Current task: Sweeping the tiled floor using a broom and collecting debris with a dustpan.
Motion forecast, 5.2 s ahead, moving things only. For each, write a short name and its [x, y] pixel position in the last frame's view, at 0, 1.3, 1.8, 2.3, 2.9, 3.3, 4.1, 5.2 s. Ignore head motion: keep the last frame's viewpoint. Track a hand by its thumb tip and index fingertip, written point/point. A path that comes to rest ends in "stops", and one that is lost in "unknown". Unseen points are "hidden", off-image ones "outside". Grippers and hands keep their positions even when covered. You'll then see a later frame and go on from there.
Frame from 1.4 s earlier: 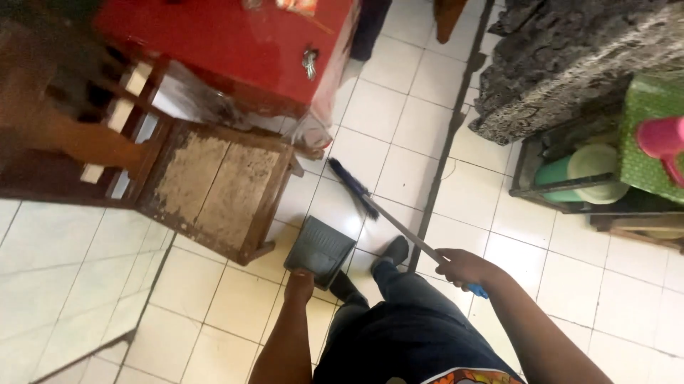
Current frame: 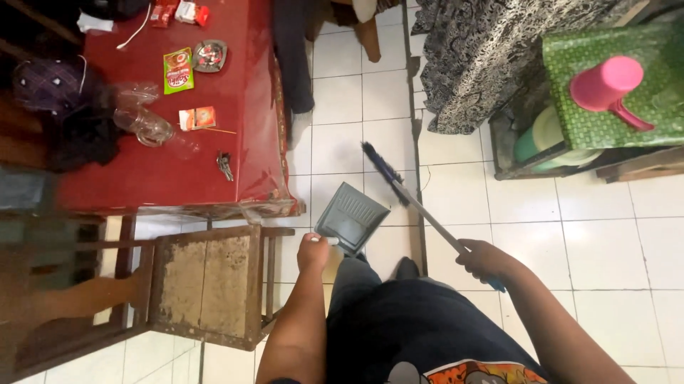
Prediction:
broom with dark bristles and gray handle: [424, 213] [354, 145] [334, 168] [350, 183] [350, 163] [339, 134] [370, 47] [351, 76]
gray dustpan: [351, 219] [311, 167] [307, 161] [311, 159] [321, 171] [315, 161] [340, 123] [334, 155]
left hand: [323, 239]/[319, 238] [305, 189]/[311, 185] [308, 191]/[313, 187] [310, 181]/[312, 186] [315, 189]/[317, 191] [316, 180]/[320, 184] [342, 145]/[342, 155] [359, 173]/[355, 172]
right hand: [459, 261]/[457, 248] [374, 196]/[384, 188] [360, 221]/[366, 216] [363, 230]/[370, 220] [350, 203]/[362, 194] [362, 175]/[374, 169] [423, 45]/[420, 45] [391, 68]/[384, 68]

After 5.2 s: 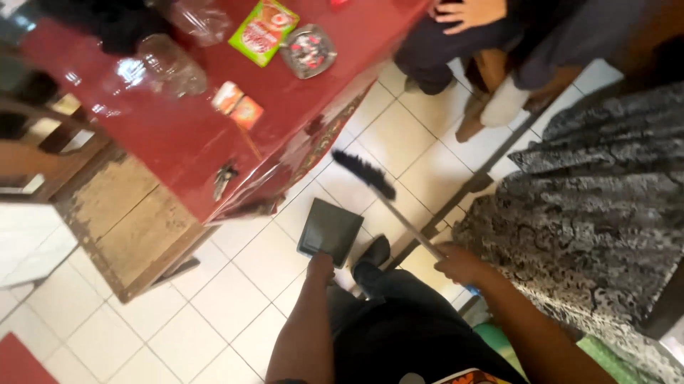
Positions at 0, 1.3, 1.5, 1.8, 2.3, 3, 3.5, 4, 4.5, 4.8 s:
broom with dark bristles and gray handle: [402, 219] [336, 267] [301, 297] [265, 291] [245, 338] [182, 359] [178, 380] [121, 349] [153, 374] [158, 370]
gray dustpan: [329, 231] [247, 298] [241, 304] [238, 314] [225, 343] [207, 362] [211, 368] [211, 371] [242, 378] outside
left hand: [332, 272]/[330, 265] [256, 331]/[258, 327] [251, 329]/[251, 329] [241, 347]/[243, 347] [241, 368]/[244, 365] [226, 380]/[229, 378] [230, 365]/[237, 358] [229, 376]/[239, 363] [253, 358]/[257, 350] [265, 368]/[270, 363]
right hand: [436, 264]/[434, 245] [374, 309]/[379, 296] [344, 324]/[347, 305] [323, 324]/[325, 301] [297, 350]/[296, 328] [217, 364]/[223, 337] [209, 375]/[211, 360] [165, 325]/[162, 313] [161, 318]/[157, 315] [174, 333]/[163, 334]

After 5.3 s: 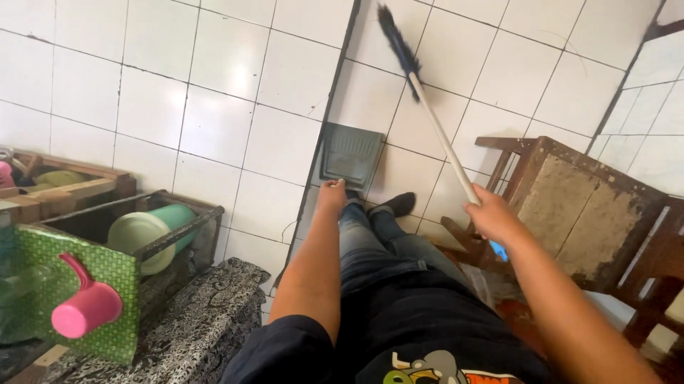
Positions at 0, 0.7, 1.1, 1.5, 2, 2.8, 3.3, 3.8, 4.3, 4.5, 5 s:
broom with dark bristles and gray handle: [438, 130] [428, 147] [386, 135] [425, 177] [544, 112] [673, 139] [666, 108] [660, 70] [588, 39] outside [517, 15]
gray dustpan: [351, 157] [339, 156] [336, 154] [334, 156] [388, 117] [548, 59] [532, 52] [505, 50] [457, 35] [429, 31] [397, 25]
left hand: [343, 180]/[339, 184] [329, 182]/[326, 182] [327, 179]/[325, 178] [332, 174]/[332, 173] [384, 149]/[382, 153] [523, 84]/[509, 86] [522, 84]/[511, 85] [504, 82]/[491, 83] [453, 67]/[444, 70] [429, 69]/[420, 72] [406, 57]/[398, 62]
right hand: [465, 207]/[466, 184] [482, 207]/[479, 186] [406, 194]/[412, 179] [474, 235]/[473, 212] [569, 186]/[558, 187] outside/[676, 191] [658, 162]/[650, 167] outside [639, 104]/[623, 100] [621, 69]/[615, 62] [614, 74]/[595, 69]

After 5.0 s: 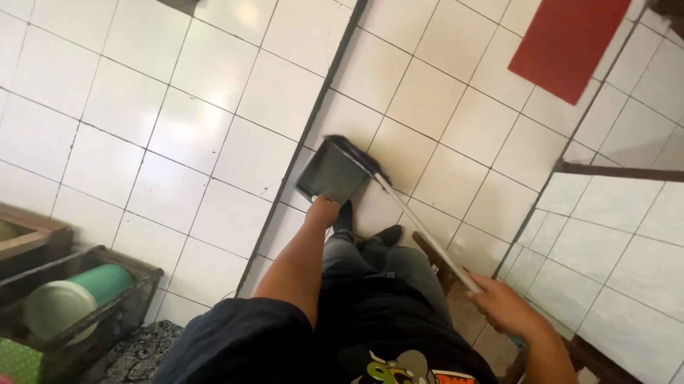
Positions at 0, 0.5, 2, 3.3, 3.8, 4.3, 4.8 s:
broom with dark bristles and gray handle: [411, 215] [446, 188] outside outside outside outside outside
gray dustpan: [332, 174] [357, 157] [637, 75] outside outside outside outside
left hand: [336, 203]/[331, 201] [363, 182]/[358, 180] [618, 66]/[604, 63] outside outside outside outside
right hand: [466, 293]/[461, 274] [470, 242]/[469, 229] outside/[683, 198] outside outside outside outside

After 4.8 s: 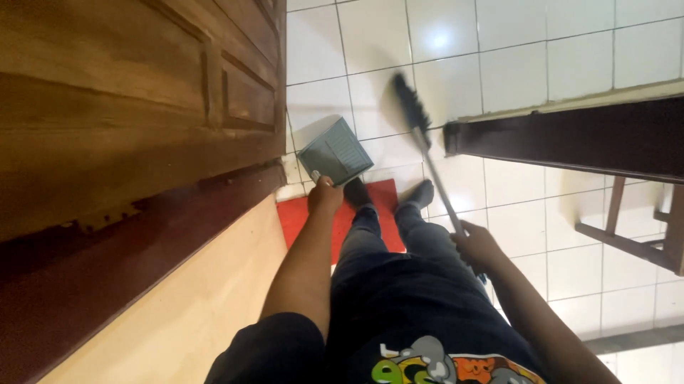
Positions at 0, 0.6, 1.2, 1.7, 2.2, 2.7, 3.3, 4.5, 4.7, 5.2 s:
broom with dark bristles and gray handle: [437, 179] [421, 165] [372, 143] [373, 189] [371, 174] [382, 143] [412, 193] outside outside [634, 372]
gray dustpan: [335, 153] [326, 166] [303, 177] [301, 188] [302, 180] [305, 176] [317, 177] [537, 282] [580, 296] [609, 252]
left hand: [344, 186]/[332, 184] [322, 200]/[315, 199] [307, 209]/[300, 205] [306, 211]/[301, 211] [311, 210]/[306, 210] [308, 206]/[303, 205] [317, 200]/[311, 200] [521, 267]/[513, 255] [569, 280]/[562, 268] [599, 246]/[590, 242]
right hand: [456, 236]/[458, 228] [456, 224]/[458, 213] [416, 198]/[417, 185] [442, 216]/[433, 201] [407, 211]/[406, 203] [428, 191]/[427, 182] [466, 242]/[461, 233] outside outside outside/[595, 376]

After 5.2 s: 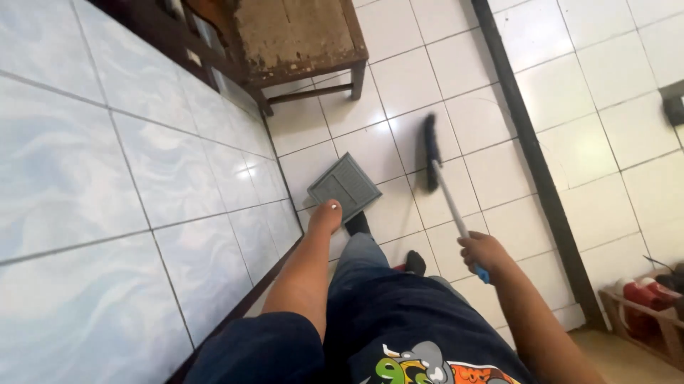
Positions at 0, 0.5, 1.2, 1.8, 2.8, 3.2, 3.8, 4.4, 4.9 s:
broom with dark bristles and gray handle: [450, 199] [422, 159] [409, 173] [485, 129] [533, 49] [542, 16] [542, 9] [511, 37] [500, 45]
gray dustpan: [344, 188] [329, 163] [331, 158] [371, 149] [438, 51] [432, 44] [419, 49] [412, 58] [408, 62]
left hand: [337, 205]/[337, 206] [323, 193]/[327, 188] [330, 179]/[329, 182] [366, 166]/[359, 168] [434, 71]/[426, 76] [426, 65]/[419, 71] [416, 74]/[410, 79] [414, 80]/[404, 86] [413, 90]/[406, 93]
right hand: [460, 240]/[461, 237] [448, 214]/[457, 206] [447, 226]/[449, 219] [520, 181]/[517, 172] [573, 86]/[562, 90] [574, 55]/[570, 60] [574, 49]/[573, 54] [590, 62]/[579, 68] [524, 81]/[533, 84]

